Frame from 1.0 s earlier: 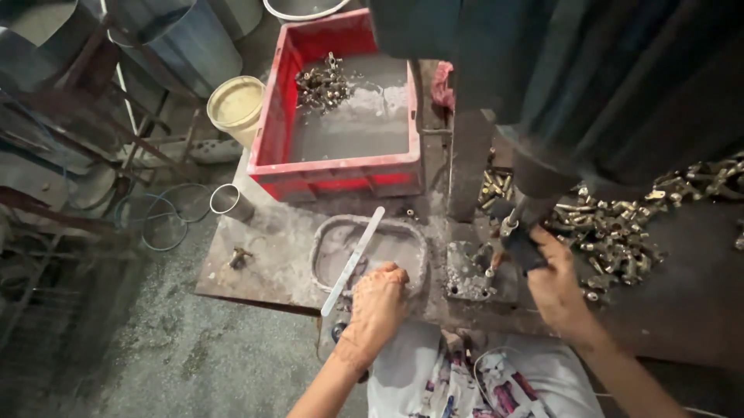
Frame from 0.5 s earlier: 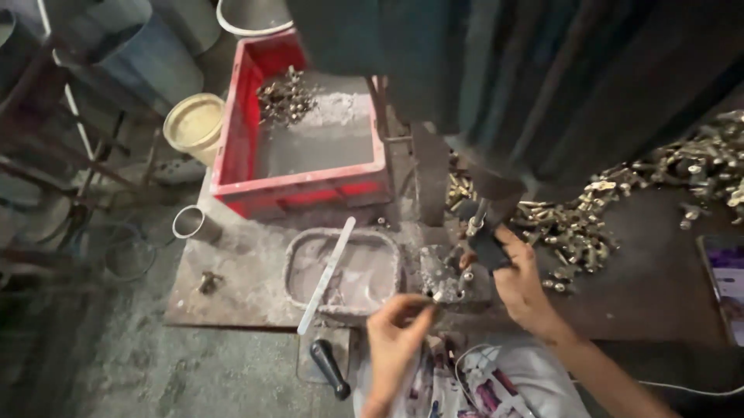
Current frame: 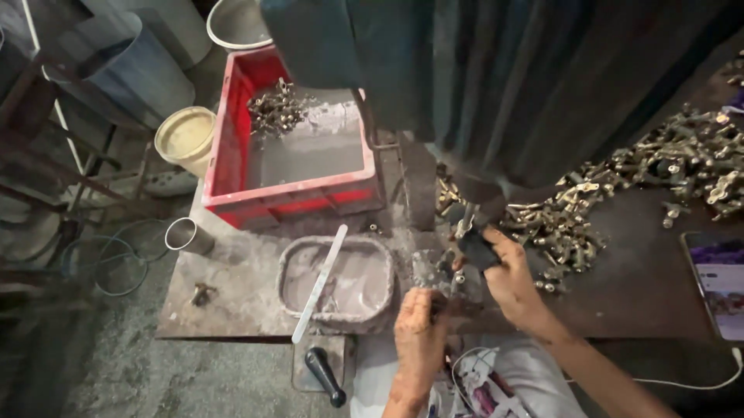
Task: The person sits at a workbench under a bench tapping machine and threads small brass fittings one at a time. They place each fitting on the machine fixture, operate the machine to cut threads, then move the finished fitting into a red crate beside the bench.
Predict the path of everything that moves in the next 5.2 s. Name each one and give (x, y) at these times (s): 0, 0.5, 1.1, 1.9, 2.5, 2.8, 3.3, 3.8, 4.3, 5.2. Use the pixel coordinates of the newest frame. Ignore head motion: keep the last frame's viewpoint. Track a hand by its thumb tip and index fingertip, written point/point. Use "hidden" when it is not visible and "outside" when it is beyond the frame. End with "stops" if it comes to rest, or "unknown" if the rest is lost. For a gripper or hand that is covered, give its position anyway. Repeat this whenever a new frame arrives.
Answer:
black holder tool: (474, 244) (478, 247) (480, 248) (490, 321) (479, 275) (481, 258) (469, 259) (495, 240) (497, 232) (483, 248)
small brass fitting: (458, 278) (458, 278) (458, 278) (458, 278) (462, 256) (473, 228) (446, 243) (468, 233) stops
small brass fitting: hidden hidden hidden hidden hidden hidden hidden (512, 287) (490, 284) (457, 280)
small brass plug: (429, 285) (432, 272) (424, 290) (433, 293) (442, 295) hidden hidden hidden hidden hidden
left hand: (457, 301)/(444, 298) (455, 265)/(446, 257) (430, 301)/(419, 282) (459, 303)/(457, 286) (465, 270)/(459, 248) (471, 241)/(464, 224) (528, 258)/(525, 232) (489, 307)/(499, 280) (507, 278)/(515, 265) (377, 306)/(380, 301)
right hand: (473, 253)/(459, 240) (483, 263)/(461, 252) (482, 261)/(463, 243) (520, 333)/(483, 299) (484, 277)/(481, 248) (488, 268)/(488, 244) (482, 271)/(483, 238) (485, 246)/(464, 237) (506, 245)/(475, 241) (491, 269)/(470, 244)

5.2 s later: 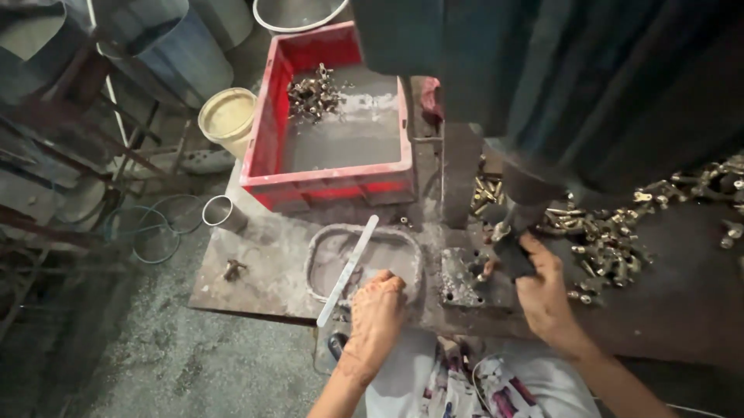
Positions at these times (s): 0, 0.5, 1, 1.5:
left hand: (398, 297)/(401, 292) (443, 304)/(442, 292) (470, 299)/(459, 291) (476, 271)/(474, 261)

